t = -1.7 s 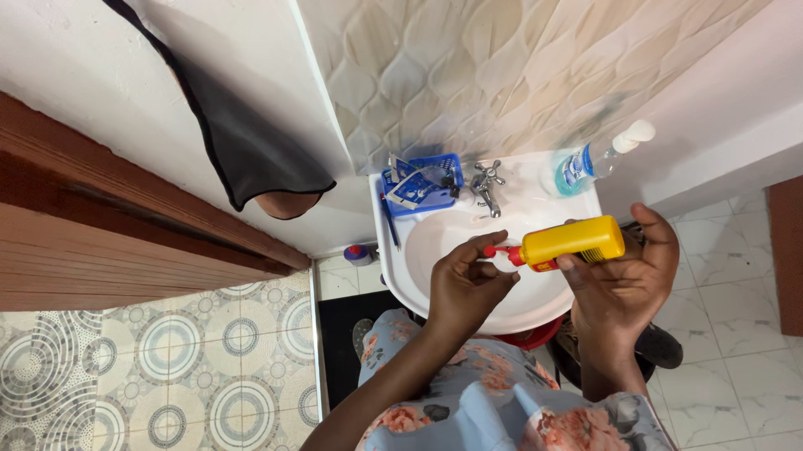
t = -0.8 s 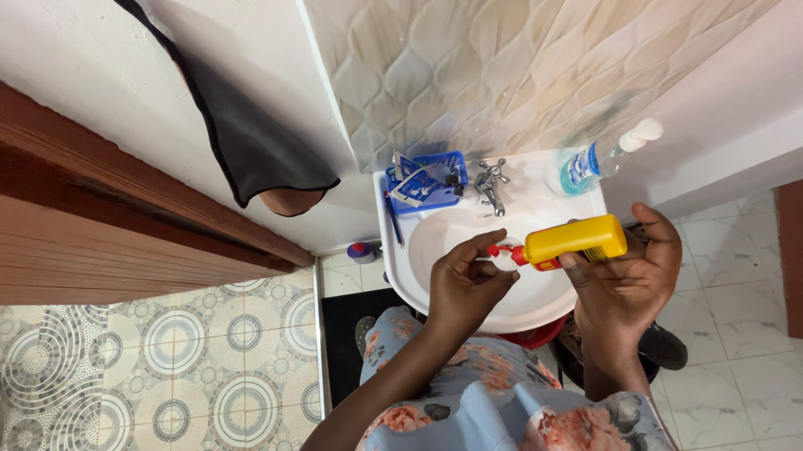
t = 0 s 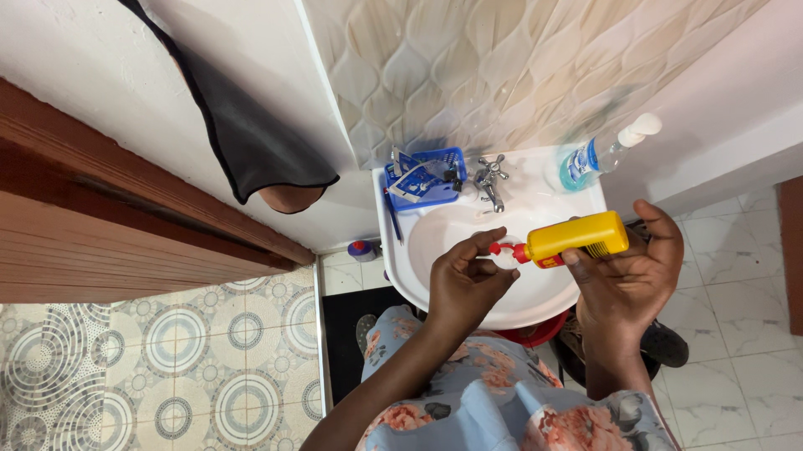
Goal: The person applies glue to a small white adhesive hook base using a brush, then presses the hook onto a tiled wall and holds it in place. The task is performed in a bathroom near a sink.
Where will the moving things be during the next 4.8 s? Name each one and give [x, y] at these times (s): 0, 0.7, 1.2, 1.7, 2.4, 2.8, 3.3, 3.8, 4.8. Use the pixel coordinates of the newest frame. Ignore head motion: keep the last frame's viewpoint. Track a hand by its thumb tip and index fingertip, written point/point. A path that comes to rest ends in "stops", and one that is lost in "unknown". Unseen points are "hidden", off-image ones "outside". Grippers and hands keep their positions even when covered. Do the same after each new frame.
yellow glue bottle with red cap: [575, 239] [571, 240] [561, 237] [578, 240] [560, 218] [542, 184] [542, 201] [552, 206] [544, 198]
round white hook base: [506, 257] [503, 260] [496, 256] [491, 252] [485, 236] [479, 235] [488, 233] [488, 231] [494, 237]
left hand: [516, 274]/[504, 235] [512, 278]/[502, 239] [506, 277]/[494, 237] [497, 272]/[487, 235] [492, 255]/[478, 219] [488, 253]/[474, 219] [497, 250]/[484, 218] [498, 248]/[483, 215] [501, 256]/[492, 220]
right hand: [572, 245]/[634, 208] [570, 248]/[633, 208] [592, 235]/[565, 221] [583, 255]/[573, 228] [549, 221]/[578, 202] [530, 189]/[584, 154] [539, 209]/[577, 156] [544, 206]/[577, 158] [534, 198]/[587, 163]

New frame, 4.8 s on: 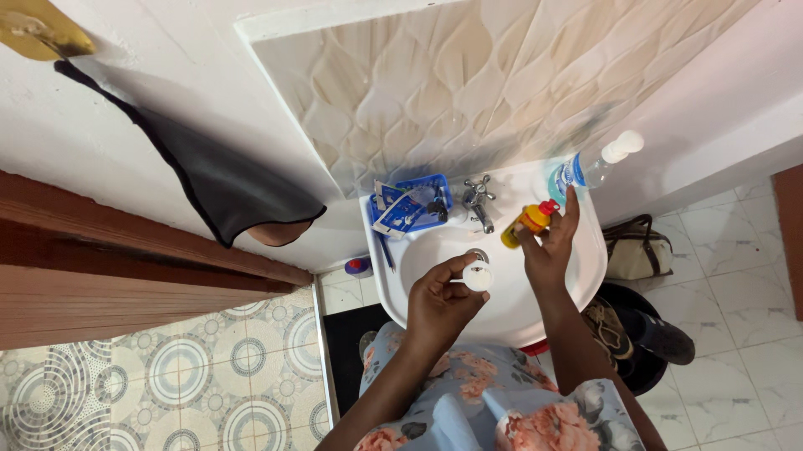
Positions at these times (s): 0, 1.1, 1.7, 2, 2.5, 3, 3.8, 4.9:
yellow glue bottle with red cap: [528, 224] [516, 191] stops
round white hook base: [478, 276] [393, 285] [326, 287] [316, 290] [353, 294] [431, 298] [494, 290] [517, 300]
thin blue brush with red tip: [386, 251] [386, 251] [372, 241] [382, 250] [452, 303] [534, 353] [529, 364] [535, 366]
left hand: [486, 296]/[475, 257] [402, 303]/[388, 267] [332, 304]/[324, 269] [321, 310]/[314, 273] [353, 318]/[356, 275] [428, 321]/[436, 276] [490, 310]/[496, 270] [511, 322]/[524, 278]
right hand: [518, 227]/[568, 190] [482, 245]/[512, 229] [371, 259]/[379, 252] [383, 264]/[387, 259] [462, 325]/[462, 317] [539, 365]/[532, 348] [520, 352]/[533, 351] [529, 353]/[540, 354]

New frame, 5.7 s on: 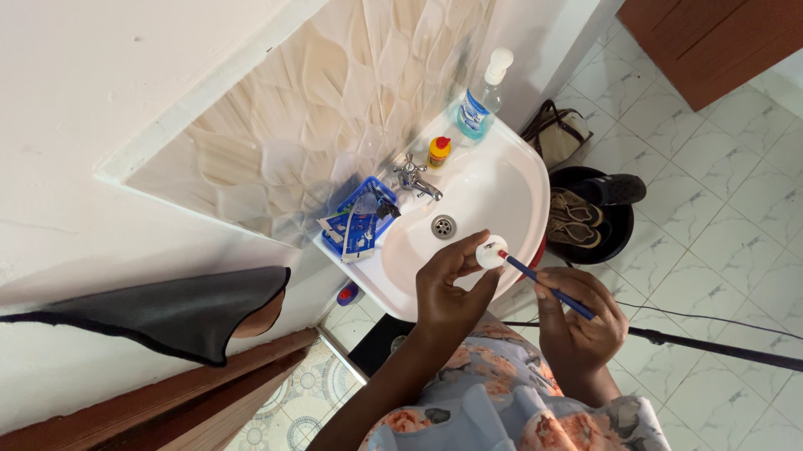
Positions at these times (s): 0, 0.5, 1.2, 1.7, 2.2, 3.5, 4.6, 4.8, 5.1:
thin blue brush with red tip: [547, 286] [547, 285] [543, 291] [536, 291] [537, 293] [540, 288] [538, 287] [529, 292] [539, 293]
right hand: [538, 279]/[545, 277] [538, 277]/[546, 275] [533, 283]/[543, 283] [528, 284]/[536, 283] [528, 287]/[536, 284] [531, 282]/[537, 279] [528, 281]/[535, 278] [520, 285]/[527, 285] [532, 284]/[537, 284]

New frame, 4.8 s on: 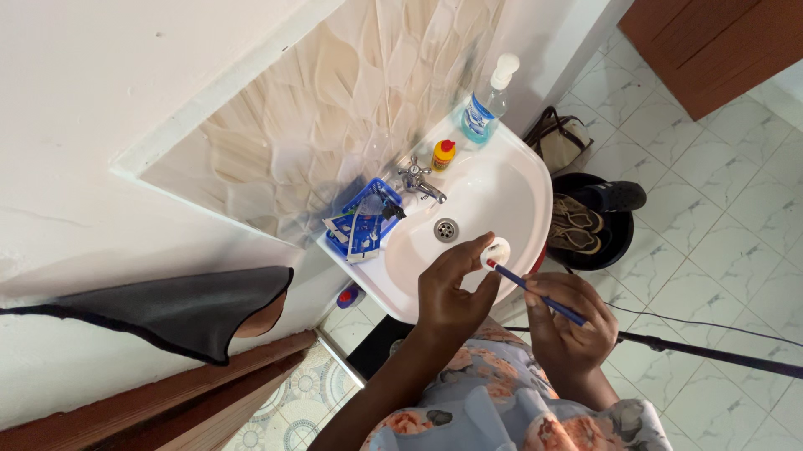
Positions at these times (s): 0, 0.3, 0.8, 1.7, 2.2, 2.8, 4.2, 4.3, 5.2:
round white hook base: [494, 253] [493, 253] [492, 253] [496, 250] [494, 254] [486, 259] [378, 317] [374, 320] [353, 362]
thin blue brush with red tip: [537, 293] [546, 293] [542, 293] [539, 291] [551, 278] [532, 295] [452, 260] [435, 269] [365, 264]
left hand: [498, 271]/[490, 233] [496, 270]/[487, 231] [496, 271]/[487, 233] [499, 268]/[489, 229] [499, 271]/[490, 232] [490, 276]/[480, 239] [391, 327]/[369, 298] [386, 332]/[365, 303] [365, 378]/[343, 343]
right hand: [528, 286]/[535, 285] [539, 285]/[545, 285] [534, 285]/[540, 284] [530, 283]/[537, 280] [543, 271]/[549, 272] [522, 290]/[527, 286] [455, 271]/[452, 262] [444, 278]/[437, 271] [364, 286]/[367, 280]

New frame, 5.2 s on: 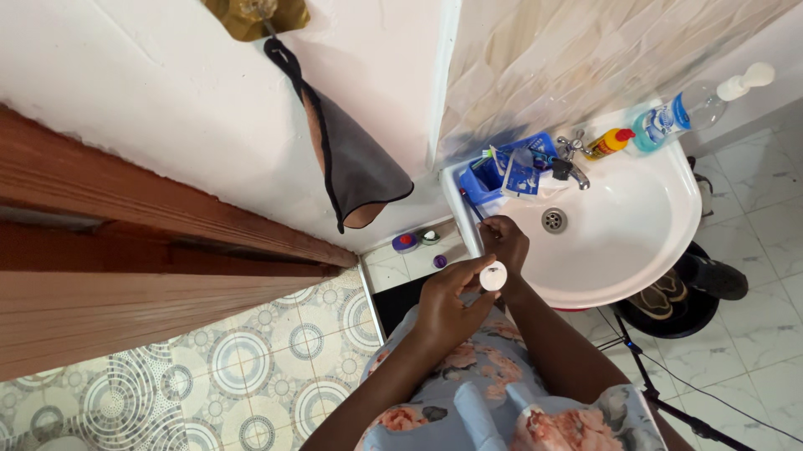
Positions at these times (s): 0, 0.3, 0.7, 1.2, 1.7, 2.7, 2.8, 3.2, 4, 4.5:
round white hook base: [493, 276] [477, 282] [474, 276] [501, 285] [560, 315] outside outside outside outside outside
left hand: [497, 295]/[493, 254] [480, 299]/[477, 260] [478, 294]/[474, 256] [502, 304]/[504, 265] [564, 337]/[578, 297] outside outside outside outside outside
right hand: [482, 226]/[487, 222] [474, 223]/[477, 217] [487, 246]/[487, 238] [516, 306]/[519, 287] [561, 333]/[572, 308] outside outside outside outside outside

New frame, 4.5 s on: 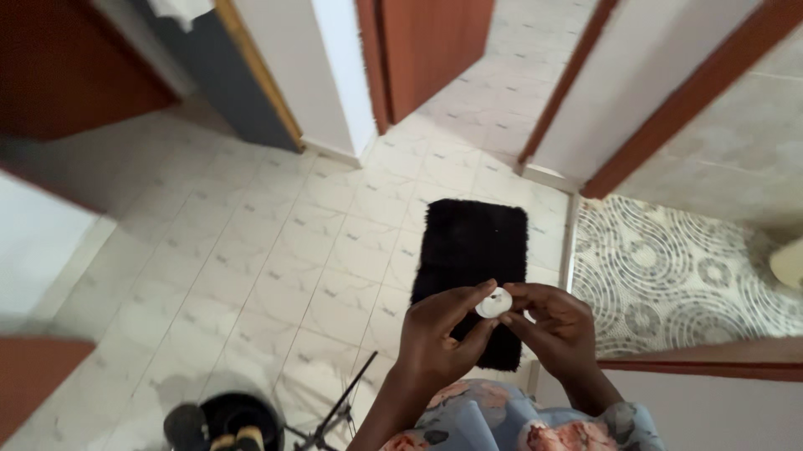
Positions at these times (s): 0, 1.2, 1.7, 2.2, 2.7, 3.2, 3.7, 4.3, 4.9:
round white hook base: [493, 302] [693, 159] [788, 139] outside outside outside outside outside outside
left hand: [496, 319]/[496, 282] [699, 160]/[720, 128] [793, 138]/outside outside outside outside outside outside outside
right hand: [508, 316]/[509, 289] [686, 184]/[698, 170] [779, 164]/[788, 154] outside outside outside outside outside outside

